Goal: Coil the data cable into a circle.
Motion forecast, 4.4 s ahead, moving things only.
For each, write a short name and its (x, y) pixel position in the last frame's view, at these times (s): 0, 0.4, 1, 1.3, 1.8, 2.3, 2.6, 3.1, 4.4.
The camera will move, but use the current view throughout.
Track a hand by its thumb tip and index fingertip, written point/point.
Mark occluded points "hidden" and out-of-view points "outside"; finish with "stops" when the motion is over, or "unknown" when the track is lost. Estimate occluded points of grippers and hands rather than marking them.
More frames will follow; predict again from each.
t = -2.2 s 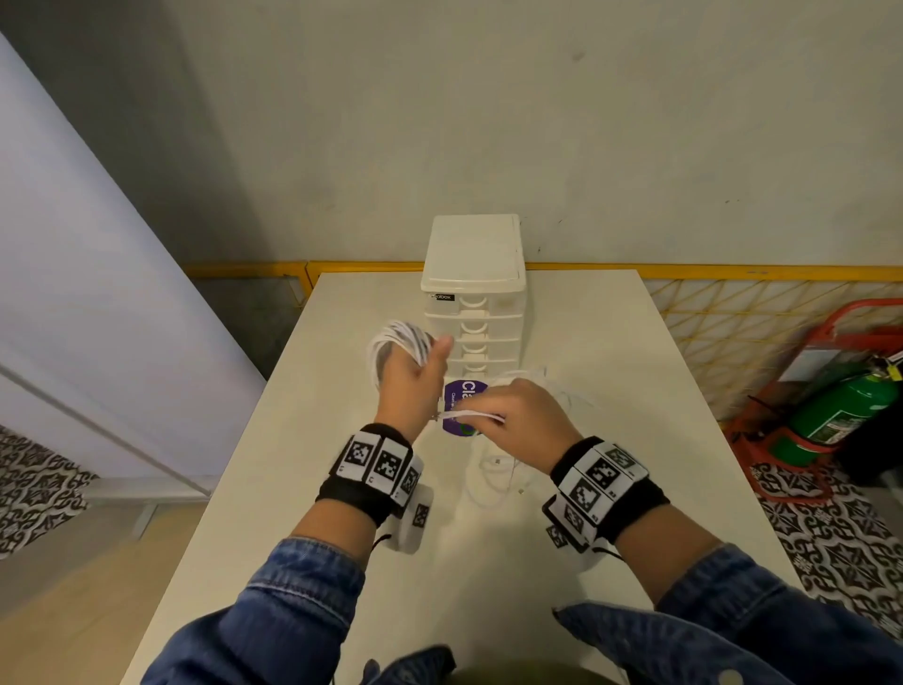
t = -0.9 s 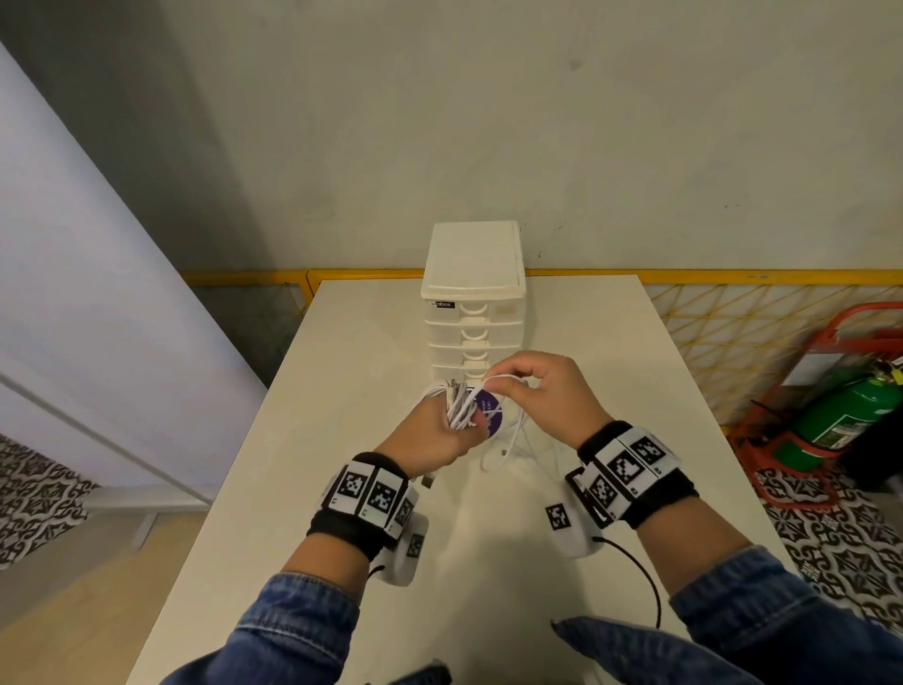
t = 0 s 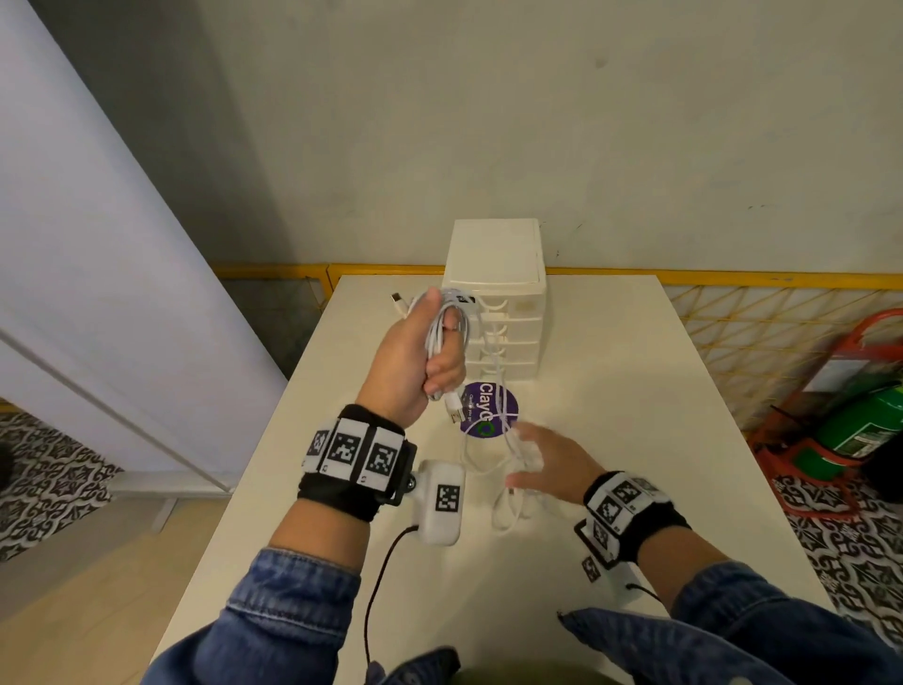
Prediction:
white data cable: (446, 332) (488, 355) (459, 344) (449, 353) (381, 339) (439, 348) (488, 401) (501, 393) (476, 347)
left hand: (437, 291)/(455, 329) (494, 321)/(501, 366) (460, 309)/(455, 354) (415, 295)/(434, 334) (383, 297)/(399, 324) (476, 334)/(466, 379) (481, 340)/(531, 396) (528, 369)/(527, 418) (458, 295)/(479, 324)
right hand: (506, 478)/(512, 426) (510, 363)/(501, 380) (519, 369)/(502, 376) (492, 407)/(475, 392) (459, 441)/(450, 431) (458, 405)/(463, 407) (477, 387)/(470, 317) (510, 370)/(493, 346) (485, 395)/(477, 400)

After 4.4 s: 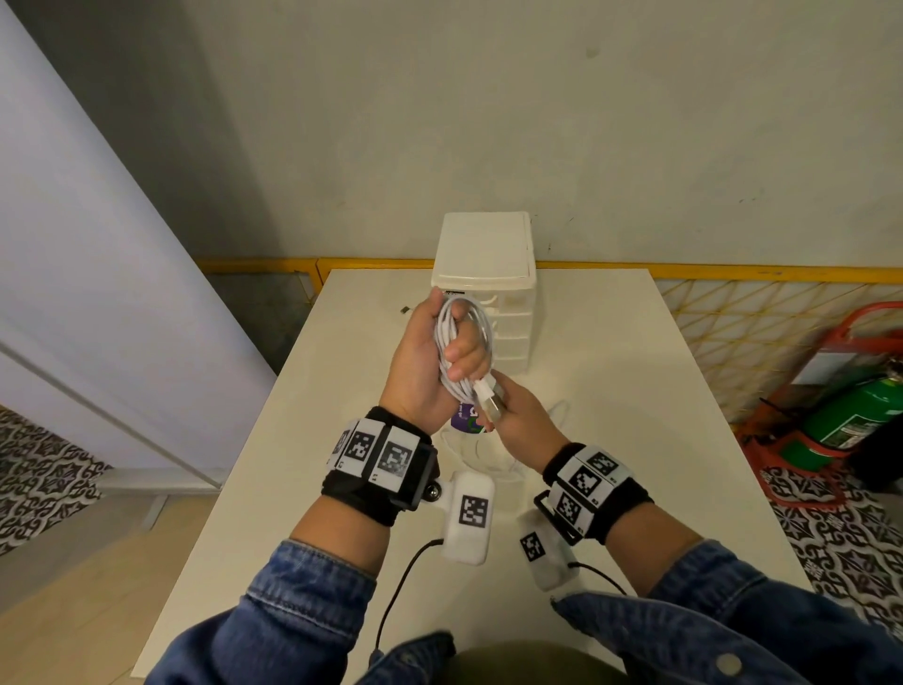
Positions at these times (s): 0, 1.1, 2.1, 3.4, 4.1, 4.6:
white data cable: (463, 343) (464, 383) (433, 367) (361, 362) (411, 368) (420, 374)
left hand: (444, 290)/(465, 320) (505, 373)/(481, 427) (477, 382)/(456, 382) (406, 363)/(387, 381) (466, 364)/(431, 382) (455, 386)/(431, 390)
right hand: (473, 392)/(465, 397) (478, 417)/(478, 425) (524, 387)/(499, 385) (610, 461)/(629, 458) (498, 401)/(499, 400) (512, 404)/(511, 394)

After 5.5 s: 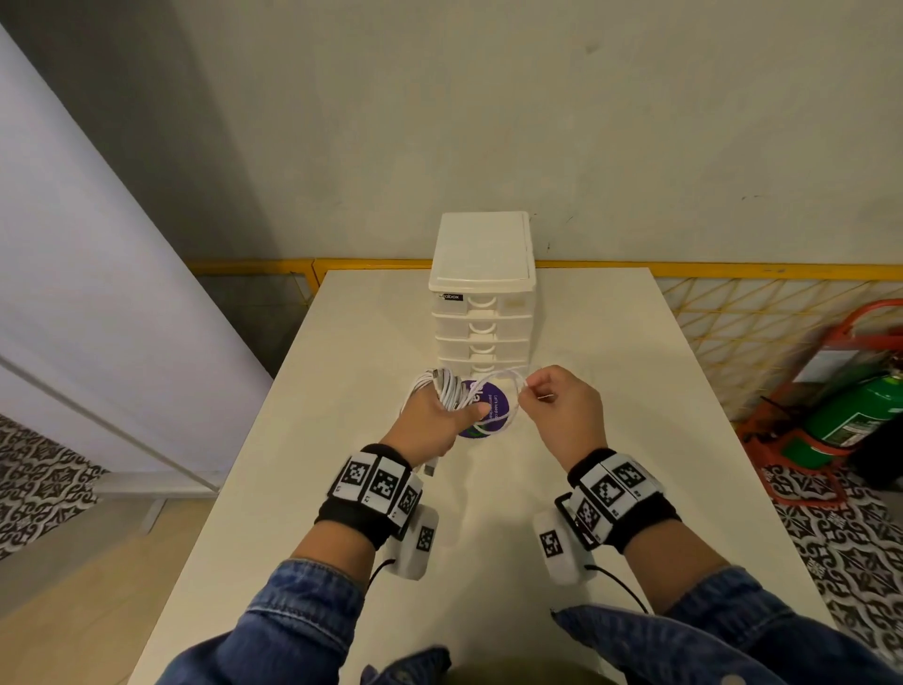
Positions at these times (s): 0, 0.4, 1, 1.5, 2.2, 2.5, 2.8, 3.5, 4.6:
white data cable: (447, 388) (420, 393) (397, 388) (415, 379) (435, 380) (501, 422) (506, 413) (452, 368) (409, 355)
left hand: (487, 402)/(459, 412) (467, 403)/(447, 433) (446, 397)/(412, 409) (466, 390)/(427, 395) (476, 403)/(450, 409) (537, 459)/(503, 461) (533, 418)/(516, 437) (476, 345)/(462, 376) (469, 361)/(442, 373)
right hand: (524, 393)/(526, 390) (526, 375)/(523, 379) (520, 440)/(515, 400) (488, 420)/(495, 372) (495, 408)/(483, 365) (514, 369)/(494, 361) (494, 401)/(490, 384) (511, 405)/(497, 407) (467, 419)/(456, 419)

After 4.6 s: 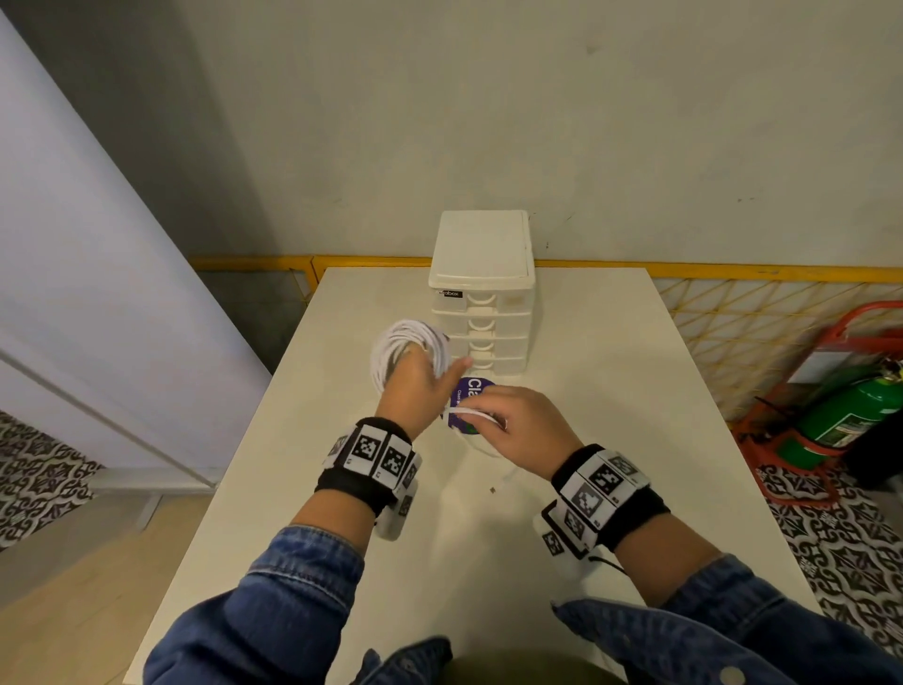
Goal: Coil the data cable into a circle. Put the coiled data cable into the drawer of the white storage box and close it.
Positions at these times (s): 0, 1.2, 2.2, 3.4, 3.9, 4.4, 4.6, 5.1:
white data cable: (409, 350) (485, 413) (431, 372) (512, 444) (547, 455) (546, 437) (513, 422) (449, 392)
left hand: (469, 356)/(442, 369) (512, 451)/(480, 459) (414, 314)/(430, 343) (516, 359)/(540, 446) (568, 396)/(573, 441) (556, 425)/(534, 400) (528, 417)/(510, 374) (462, 378)/(465, 349)
right hand: (466, 413)/(455, 413) (518, 373)/(512, 379) (486, 456)/(476, 443) (505, 415)/(493, 397) (536, 407)/(553, 412) (547, 384)/(562, 406) (522, 371)/(537, 395) (459, 341)/(462, 363)

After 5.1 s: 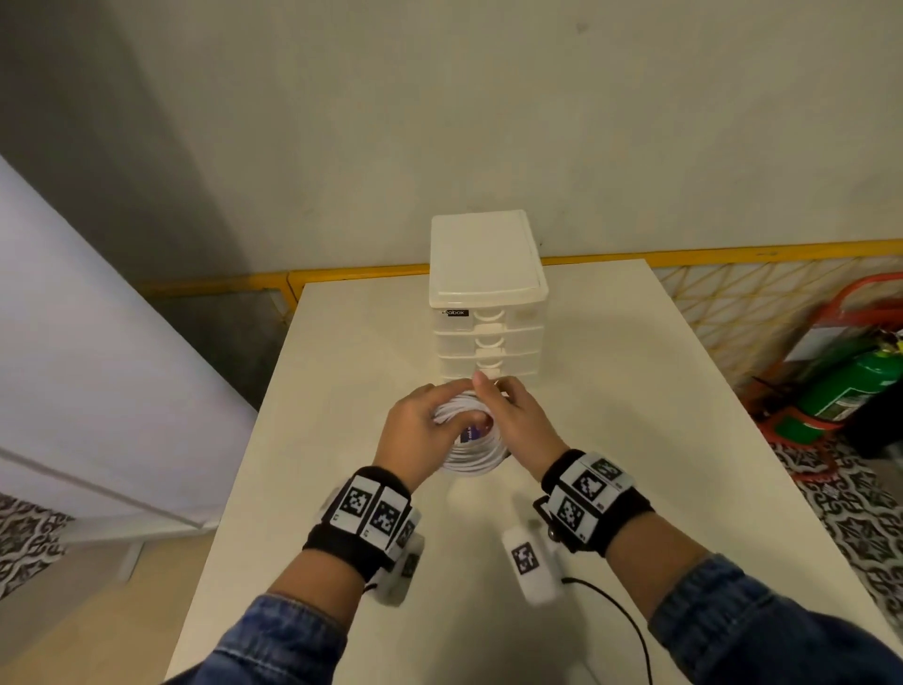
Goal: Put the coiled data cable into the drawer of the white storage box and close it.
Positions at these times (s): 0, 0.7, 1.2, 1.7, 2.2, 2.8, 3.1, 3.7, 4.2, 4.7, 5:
white data cable: (470, 432) (469, 282) (463, 290) (464, 290) (463, 288) (499, 389) (498, 413) (499, 406) (484, 405) stops
translucent white plastic drawer: (490, 367) (490, 382) (489, 381) (488, 398) (490, 412) stops
left hand: (485, 416)/(485, 382) (472, 265)/(470, 253) (473, 272)/(474, 262) (470, 268)/(468, 265) (471, 270)/(467, 264) (504, 371)/(503, 356) (499, 394)/(496, 400) (510, 382)/(481, 393) (421, 327)/(425, 336) (476, 278)/(429, 263) (477, 279)/(429, 262)
right hand: (477, 373)/(479, 394) (483, 391)/(480, 391) (491, 381)/(485, 392) (497, 421)/(493, 440) (497, 448)/(494, 471) (538, 416)/(543, 416) (536, 422)/(543, 438) (535, 422)/(541, 438) (489, 462)/(495, 402) (507, 437)/(495, 407) (508, 431)/(495, 401)

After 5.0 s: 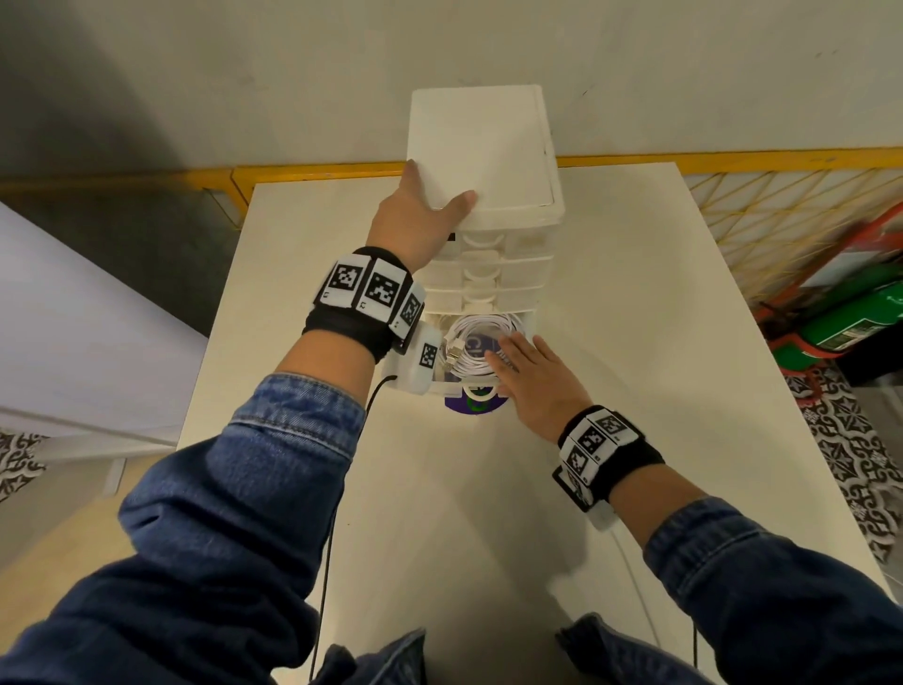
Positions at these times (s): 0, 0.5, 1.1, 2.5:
white data cable: (481, 347) (473, 345) (459, 341) hidden
translucent white plastic drawer: (481, 354) (478, 354) (477, 344) (479, 320)
right hand: (501, 381)/(487, 344) (478, 407)/(450, 335) (476, 366)/(450, 314) (494, 322)/(532, 301)

